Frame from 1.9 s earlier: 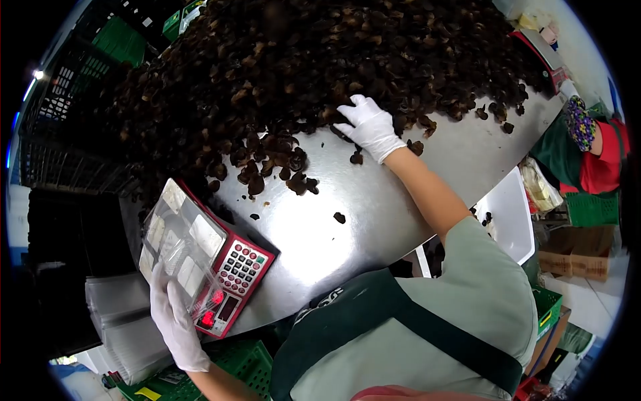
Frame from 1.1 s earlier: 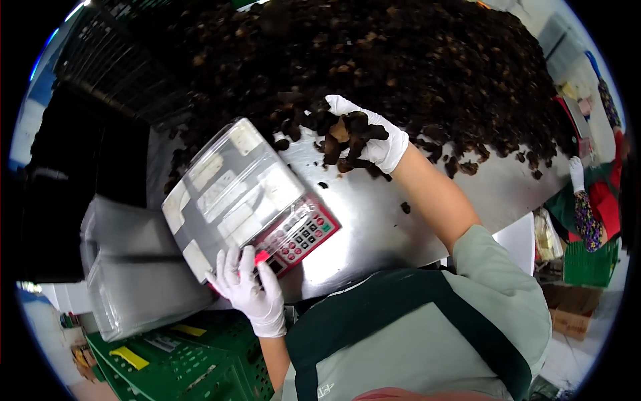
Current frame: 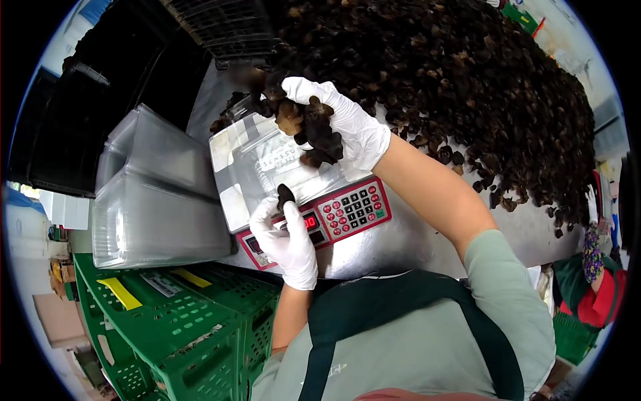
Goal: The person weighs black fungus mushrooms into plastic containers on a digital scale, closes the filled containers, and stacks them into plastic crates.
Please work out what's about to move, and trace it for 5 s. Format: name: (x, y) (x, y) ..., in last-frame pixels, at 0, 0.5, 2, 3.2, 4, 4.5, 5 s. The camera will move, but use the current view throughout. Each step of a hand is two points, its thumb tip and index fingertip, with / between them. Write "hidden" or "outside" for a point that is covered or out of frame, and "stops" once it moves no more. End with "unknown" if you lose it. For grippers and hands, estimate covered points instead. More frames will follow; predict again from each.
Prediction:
clear plastic clamshell container: (282, 163) (286, 158) (301, 152) (303, 150) (288, 162) (302, 151) (302, 151)
handful of black fungus: (303, 122) (285, 165) (320, 158) (320, 158) hidden hidden hidden
handful of black fungus: hidden hidden (480, 150) (381, 108) (287, 165) hidden hidden
small dark fungus piece: (285, 194) (300, 204) hidden hidden hidden hidden hidden
brown fungus piece: hidden hidden hidden hidden (261, 187) (238, 180) hidden
left hand: (288, 205)/(273, 201) (305, 214)/(286, 209) (286, 174)/(278, 149) (295, 168)/(303, 139) (269, 187)/(256, 171) (240, 183)/(228, 166) (324, 179)/(328, 138)
right hand: (291, 84)/(274, 95) (296, 180)/(275, 157) (471, 156)/(477, 134) (374, 116)/(368, 95) (288, 178)/(267, 161) (288, 108)/(281, 89) (497, 237)/(492, 227)

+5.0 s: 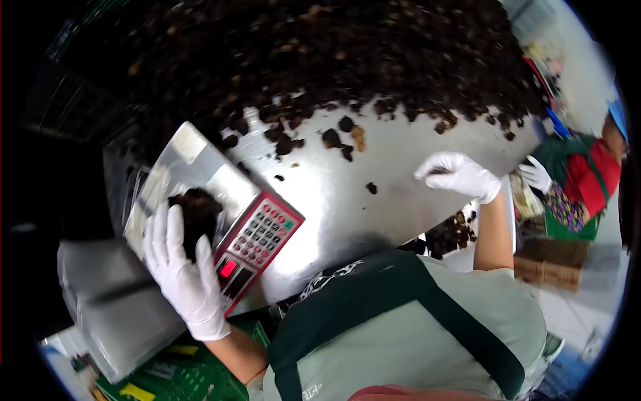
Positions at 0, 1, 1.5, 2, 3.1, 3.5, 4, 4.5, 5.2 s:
tan fungus piece: (359, 137) (472, 175) hidden hidden hidden hidden hidden hidden hidden
left hand: (199, 240)/(176, 206) (187, 233)/(161, 209) (182, 278)/(156, 263) (165, 315)/(143, 311) (168, 225)/(147, 204) (173, 232)/(164, 225) (171, 231)/(160, 220) (167, 198)/(159, 175) (92, 258)/(84, 243)
right hand: (430, 186)/(421, 176) (466, 164)/(462, 157) (314, 133)/(311, 119) (281, 92)/(282, 91) (195, 142)/(184, 142) (189, 170)/(181, 163) (197, 176)/(193, 169) (187, 159)/(183, 156) (307, 153)/(304, 161)

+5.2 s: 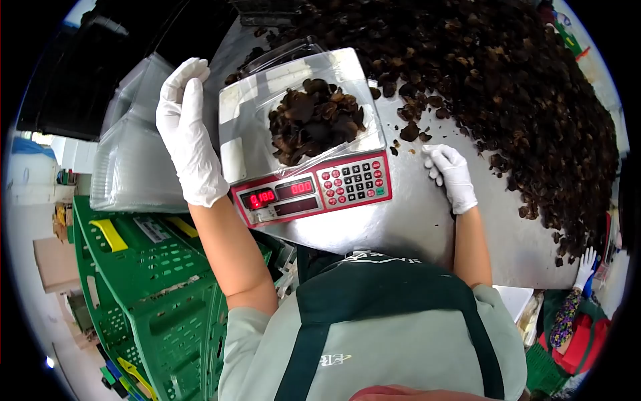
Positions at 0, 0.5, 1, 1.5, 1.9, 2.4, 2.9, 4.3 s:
clear plastic clamshell container: (311, 112) (310, 111) (305, 103) (304, 114) (304, 114) (304, 114) (305, 111) (327, 211)
left hand: (196, 78)/(196, 61) (247, 83)/(225, 73) (241, 85)/(219, 72) (227, 93)/(208, 82) (213, 96)/(196, 83) (221, 89)/(205, 78) (251, 76)/(225, 69) (208, 368)/(142, 267)
right hand: (431, 150)/(423, 154) (431, 151)/(424, 151) (339, 124)/(328, 106) (301, 95)/(305, 100) (424, 81)/(411, 88) (338, 126)/(338, 99) (340, 107)/(347, 93) (379, 211)/(345, 140)

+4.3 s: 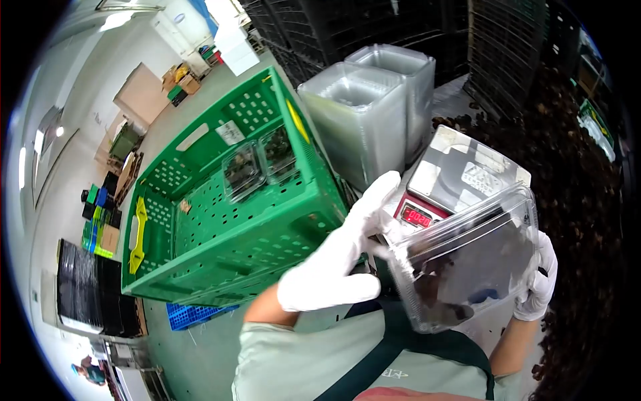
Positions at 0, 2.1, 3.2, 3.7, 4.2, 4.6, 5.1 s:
clear plastic clamshell container: hidden (536, 107) (491, 208) (499, 220) (504, 209) (518, 222) (518, 223)
handful of black fungus: hidden hidden (606, 290) (553, 226) (491, 221) (505, 224) (505, 224)
left hand: (388, 290)/(386, 176) (504, 160)/(506, 159) (460, 218)/(470, 203) (475, 244)/(484, 228) (479, 232)/(481, 223) (492, 241)/(496, 229) (506, 332)/(527, 322)
right hand: (534, 265)/(523, 226) (554, 360)/(563, 360) (607, 285)/(607, 283) (575, 212)/(570, 203) (520, 228)/(539, 207) (576, 330)/(588, 335) (527, 310)/(551, 295)

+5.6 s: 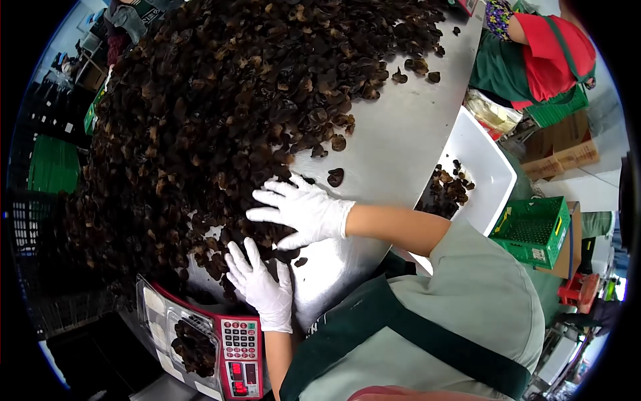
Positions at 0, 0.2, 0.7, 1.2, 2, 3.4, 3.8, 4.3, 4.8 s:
small dark fungus piece: hidden hidden (312, 88) (450, 149) hidden hidden hidden hidden hidden
left hand: (278, 262)/(247, 241) (284, 276)/(259, 249) (289, 280)/(270, 256) (288, 279)/(270, 257) (284, 288)/(281, 279) (293, 261)/(273, 236) (290, 277)/(267, 255) (271, 224)/(248, 206) (288, 263)/(269, 242)
right hand: (283, 243)/(253, 210) (293, 192)/(276, 165) (311, 97)/(304, 84) (450, 152)/(443, 140) (306, 231)/(297, 215) (271, 191)/(256, 183) (246, 173)/(249, 171) (421, 166)/(413, 150) (226, 205)/(225, 192)

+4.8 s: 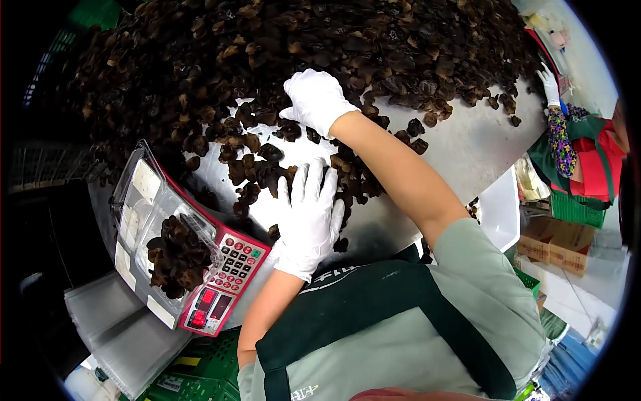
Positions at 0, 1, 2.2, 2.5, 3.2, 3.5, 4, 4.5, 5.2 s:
clear plastic clamshell container: (170, 243) (170, 243) (170, 243) (170, 243) (170, 243) (170, 243) (166, 246) (154, 261) (166, 240)
handful of black fungus: (178, 256) (178, 256) (178, 256) (178, 256) (178, 256) (178, 256) (171, 273) (162, 278) (174, 274)
left hand: (337, 202)/(331, 170) (308, 191)/(301, 176) (300, 220)/(308, 202) (302, 223)/(307, 205) (257, 295)/(252, 294) (164, 345)/(151, 348) (152, 343)/(135, 346) (135, 331)/(119, 333) (118, 209)/(102, 196)
right hand: (293, 111)/(296, 98) (345, 192)/(331, 171) (351, 169)/(340, 154) (375, 169)/(374, 155) (347, 178)/(338, 167) (313, 152)/(304, 144) (166, 287)/(148, 274) (104, 237)/(110, 239) (151, 277)/(140, 277)

